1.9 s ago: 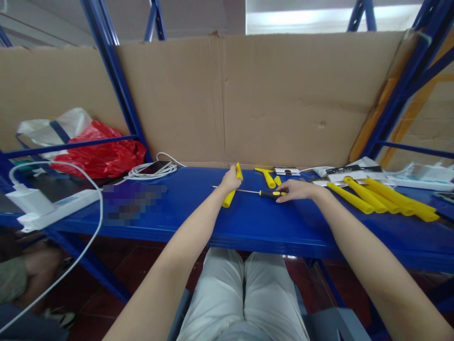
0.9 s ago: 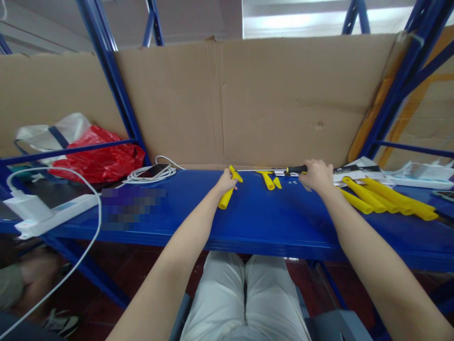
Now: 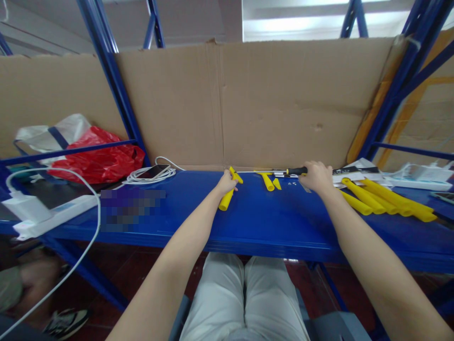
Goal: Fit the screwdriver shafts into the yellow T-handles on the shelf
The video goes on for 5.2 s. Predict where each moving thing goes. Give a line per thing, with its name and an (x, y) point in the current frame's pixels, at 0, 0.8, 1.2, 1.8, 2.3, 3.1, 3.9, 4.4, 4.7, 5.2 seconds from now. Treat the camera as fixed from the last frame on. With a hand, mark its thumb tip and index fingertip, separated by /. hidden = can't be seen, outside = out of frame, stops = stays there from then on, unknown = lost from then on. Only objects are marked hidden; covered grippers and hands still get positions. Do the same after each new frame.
right hand: (301, 174)/(298, 169) (301, 174)/(298, 170) (302, 174)/(298, 170) (299, 175)/(296, 170) (297, 178)/(298, 174) (295, 182)/(298, 175) (295, 182)/(295, 177) (296, 182)/(299, 175) (295, 182)/(297, 180) (295, 183)/(295, 177)

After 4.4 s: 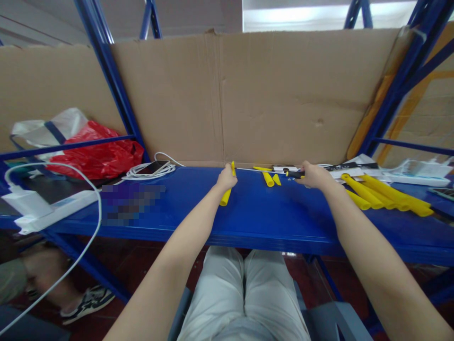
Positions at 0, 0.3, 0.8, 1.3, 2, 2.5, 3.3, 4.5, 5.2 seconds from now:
right hand: (295, 178)/(298, 171) (295, 178)/(296, 176) (294, 179)/(295, 173) (296, 180)/(297, 173) (296, 182)/(295, 176) (296, 181)/(298, 175) (295, 181)/(294, 177) (296, 181)/(296, 176) (296, 184)/(296, 183)

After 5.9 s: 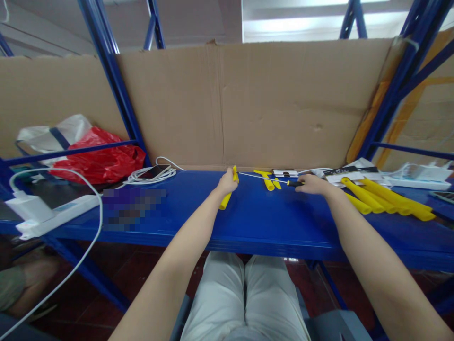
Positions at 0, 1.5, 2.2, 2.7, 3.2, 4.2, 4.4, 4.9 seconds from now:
black and yellow screwdriver: (289, 184) (290, 185) (291, 183) (290, 186) (266, 194) stops
yellow T-handle: (229, 189) (229, 190) (229, 190) (229, 189) (246, 180) (257, 181) (258, 180) (251, 176)
left hand: (235, 181)/(235, 174) (236, 182)/(236, 175) (236, 182)/(235, 175) (235, 181)/(235, 174) (247, 182)/(251, 171) (257, 185)/(265, 176) (256, 184)/(264, 175) (251, 180)/(257, 171)
right hand: (296, 189)/(296, 189) (294, 192)/(297, 191) (297, 188)/(298, 186) (298, 191)/(298, 189) (273, 198)/(270, 197) (263, 177)/(270, 182) (264, 178)/(268, 182) (300, 183)/(298, 186)

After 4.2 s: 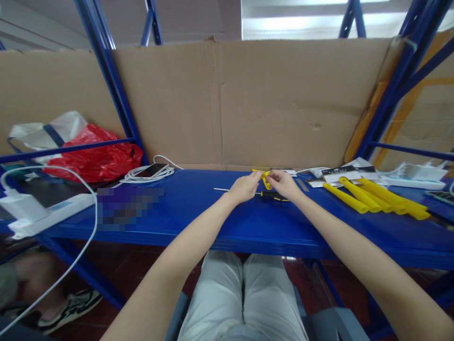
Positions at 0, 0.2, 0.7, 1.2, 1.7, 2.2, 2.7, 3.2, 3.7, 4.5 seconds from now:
yellow T-handle: (255, 180) (256, 179) (250, 175) (251, 175) (251, 174) (257, 189) (290, 187) (268, 181) (243, 181) (247, 184)
left hand: (255, 184)/(263, 175) (254, 183)/(262, 174) (249, 179)/(255, 170) (249, 179)/(256, 170) (250, 177)/(256, 167) (266, 175)/(265, 167) (296, 176)/(294, 172) (274, 167)/(273, 160) (250, 180)/(262, 178) (254, 184)/(268, 181)
right hand: (261, 176)/(268, 181) (262, 177)/(267, 181) (298, 182)/(296, 185) (296, 184)/(294, 185) (297, 180)/(295, 182) (301, 178)/(299, 180) (310, 173)/(307, 175) (299, 181)/(292, 180) (297, 187)/(287, 185) (272, 178)/(273, 182)

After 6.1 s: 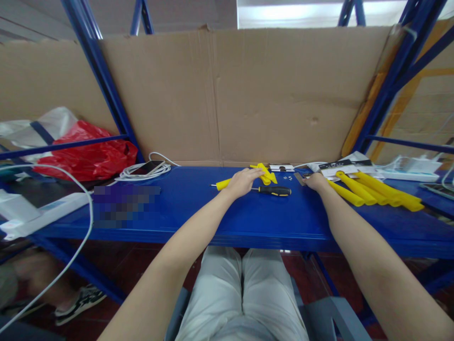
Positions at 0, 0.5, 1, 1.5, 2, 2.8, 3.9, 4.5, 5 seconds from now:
yellow T-handle: (245, 179) (244, 179) (246, 181) (243, 178) (241, 179) (248, 177) (252, 169) (260, 175) (263, 174)
left hand: (250, 177)/(264, 174) (252, 178)/(267, 174) (254, 179)/(270, 170) (248, 175)/(258, 167) (247, 176)/(258, 167) (250, 179)/(260, 166) (254, 172)/(256, 165) (262, 180)/(260, 177) (265, 184)/(263, 178)
right hand: (301, 180)/(306, 179) (287, 168)/(285, 162) (275, 171)/(270, 171) (276, 179)/(274, 176) (275, 181)/(274, 184) (258, 171)/(258, 169) (280, 157)/(279, 155) (281, 164)/(278, 162) (276, 169)/(273, 171)

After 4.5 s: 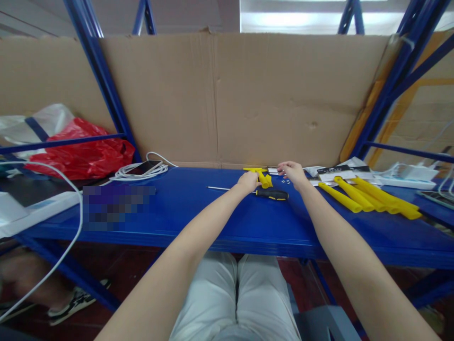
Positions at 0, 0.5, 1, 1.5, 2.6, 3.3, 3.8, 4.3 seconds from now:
yellow T-handle with card label: (340, 197) (340, 197) (340, 197) (340, 197) (332, 186) (284, 164) (264, 174) (262, 174)
left hand: (260, 183)/(258, 180) (263, 187)/(261, 181) (262, 186)/(260, 180) (245, 181)/(245, 178) (239, 180)/(245, 179) (252, 173)/(245, 156) (247, 170)/(249, 171) (251, 171)/(256, 172)
right hand: (279, 167)/(276, 166) (274, 173)/(271, 174) (274, 176)/(270, 179) (281, 175)/(276, 178) (314, 176)/(315, 170) (278, 160)/(276, 152) (258, 170)/(256, 163) (257, 172)/(255, 161)

